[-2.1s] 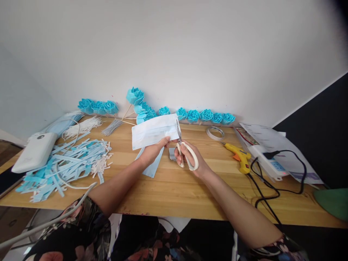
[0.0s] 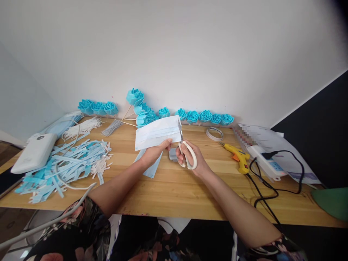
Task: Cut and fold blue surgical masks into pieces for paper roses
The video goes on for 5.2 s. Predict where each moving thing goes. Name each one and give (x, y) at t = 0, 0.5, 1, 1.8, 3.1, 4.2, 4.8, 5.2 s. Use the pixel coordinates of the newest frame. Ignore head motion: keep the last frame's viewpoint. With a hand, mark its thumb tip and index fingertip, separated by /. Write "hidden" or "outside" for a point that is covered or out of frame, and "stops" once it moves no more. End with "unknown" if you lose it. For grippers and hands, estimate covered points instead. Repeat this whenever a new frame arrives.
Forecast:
white-handled scissors: (184, 147) (185, 147) (186, 146) (186, 147) (189, 145) stops
pale blue-white pleated mask: (158, 132) (160, 130) (161, 132) (162, 132) (164, 133) stops
left hand: (172, 138)/(169, 148) (160, 130)/(169, 138) (163, 131)/(171, 141) (162, 132)/(172, 140) (166, 133)/(172, 145) stops
right hand: (179, 143)/(179, 151) (182, 142)/(178, 148) (183, 141)/(179, 147) (183, 141)/(181, 149) (186, 140)/(181, 146) stops

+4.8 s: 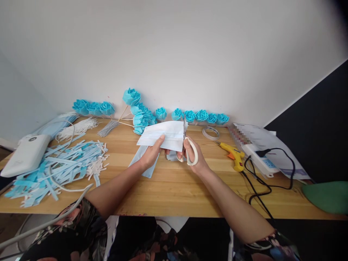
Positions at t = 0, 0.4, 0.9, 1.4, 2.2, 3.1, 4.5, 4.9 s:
white-handled scissors: (187, 144) (186, 143) (180, 146) (181, 145) (185, 143) (179, 147) stops
pale blue-white pleated mask: (163, 135) (162, 135) (152, 129) (156, 132) (160, 131) (149, 123) stops
left hand: (165, 135)/(168, 148) (164, 134)/(169, 145) (149, 123)/(151, 120) (167, 139)/(168, 134) (166, 137)/(168, 129) (160, 131)/(159, 128) (165, 134)/(161, 128) (164, 134)/(160, 128)
right hand: (185, 138)/(181, 147) (183, 139)/(181, 147) (175, 143)/(170, 141) (176, 142)/(173, 144) (181, 140)/(176, 138) (174, 146)/(168, 143) stops

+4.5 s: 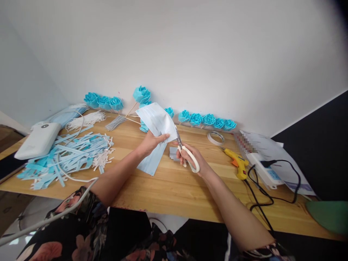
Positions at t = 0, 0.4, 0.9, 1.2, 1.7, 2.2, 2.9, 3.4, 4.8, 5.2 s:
pale blue-white pleated mask: (157, 122) (157, 121) (157, 122) (157, 123) (159, 124) (163, 126) (163, 127) (163, 127) (167, 131) (167, 130)
right hand: (179, 150)/(172, 145) (179, 149)/(172, 145) (178, 150)/(172, 144) (177, 151)/(173, 145) (181, 149)/(177, 137) (181, 149)/(185, 133) stops

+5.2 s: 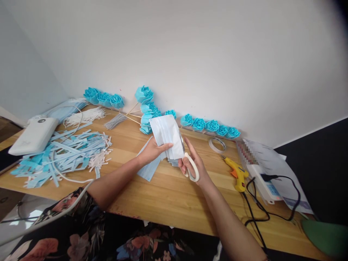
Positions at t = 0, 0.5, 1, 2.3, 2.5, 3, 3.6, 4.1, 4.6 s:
pale blue-white pleated mask: (167, 136) (165, 137) (167, 141) (168, 141) (168, 141) (168, 145) (170, 149) stops
left hand: (173, 144)/(172, 138) (166, 133)/(166, 127) (173, 141)/(170, 134) (173, 142)/(168, 133) (173, 141)/(169, 132) (170, 139)/(164, 121) (174, 144)/(169, 122) unknown

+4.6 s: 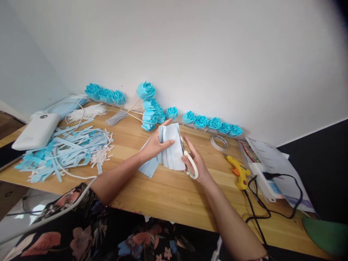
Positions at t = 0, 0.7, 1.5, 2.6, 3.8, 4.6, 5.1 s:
white-handled scissors: (185, 155) (186, 155) (187, 155) (186, 154) (187, 154) (192, 150) (192, 150)
pale blue-white pleated mask: (172, 146) (172, 149) (172, 149) (174, 151) (174, 151) (166, 134) (167, 126)
left hand: (176, 140)/(171, 119) (177, 142)/(173, 121) (178, 142)/(174, 121) (178, 144)/(174, 122) (178, 144)/(174, 123) (160, 129)/(170, 125) (155, 121)/(169, 120)
right hand: (181, 155)/(185, 137) (183, 154)/(184, 137) (182, 153)/(185, 137) (183, 154)/(184, 135) (180, 154)/(185, 136) (192, 146)/(191, 134) (193, 144)/(189, 134)

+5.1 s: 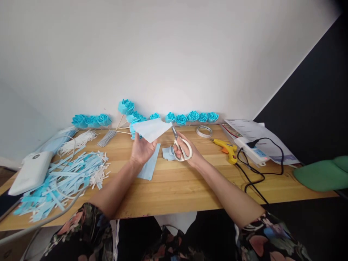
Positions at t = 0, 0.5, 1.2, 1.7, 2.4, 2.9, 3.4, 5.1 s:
white-handled scissors: (179, 144) (181, 145) (179, 146) (174, 146) (170, 152) (186, 144) (189, 135) (169, 138)
pale blue-white pleated mask: (152, 130) (170, 143) (163, 142) (163, 129) (149, 129) (138, 125) (142, 127) (149, 131)
left hand: (140, 129)/(152, 125) (167, 142)/(169, 134) (155, 136)/(164, 133) (164, 141)/(162, 129) (146, 129)/(155, 127) (135, 125)/(139, 119) (140, 126)/(144, 122) (158, 134)/(156, 141)
right hand: (176, 137)/(173, 132) (176, 138)/(172, 131) (175, 140)/(171, 133) (171, 143)/(168, 135) (164, 156)/(160, 144) (184, 146)/(183, 139) (188, 136)/(191, 131) (161, 142)/(165, 133)

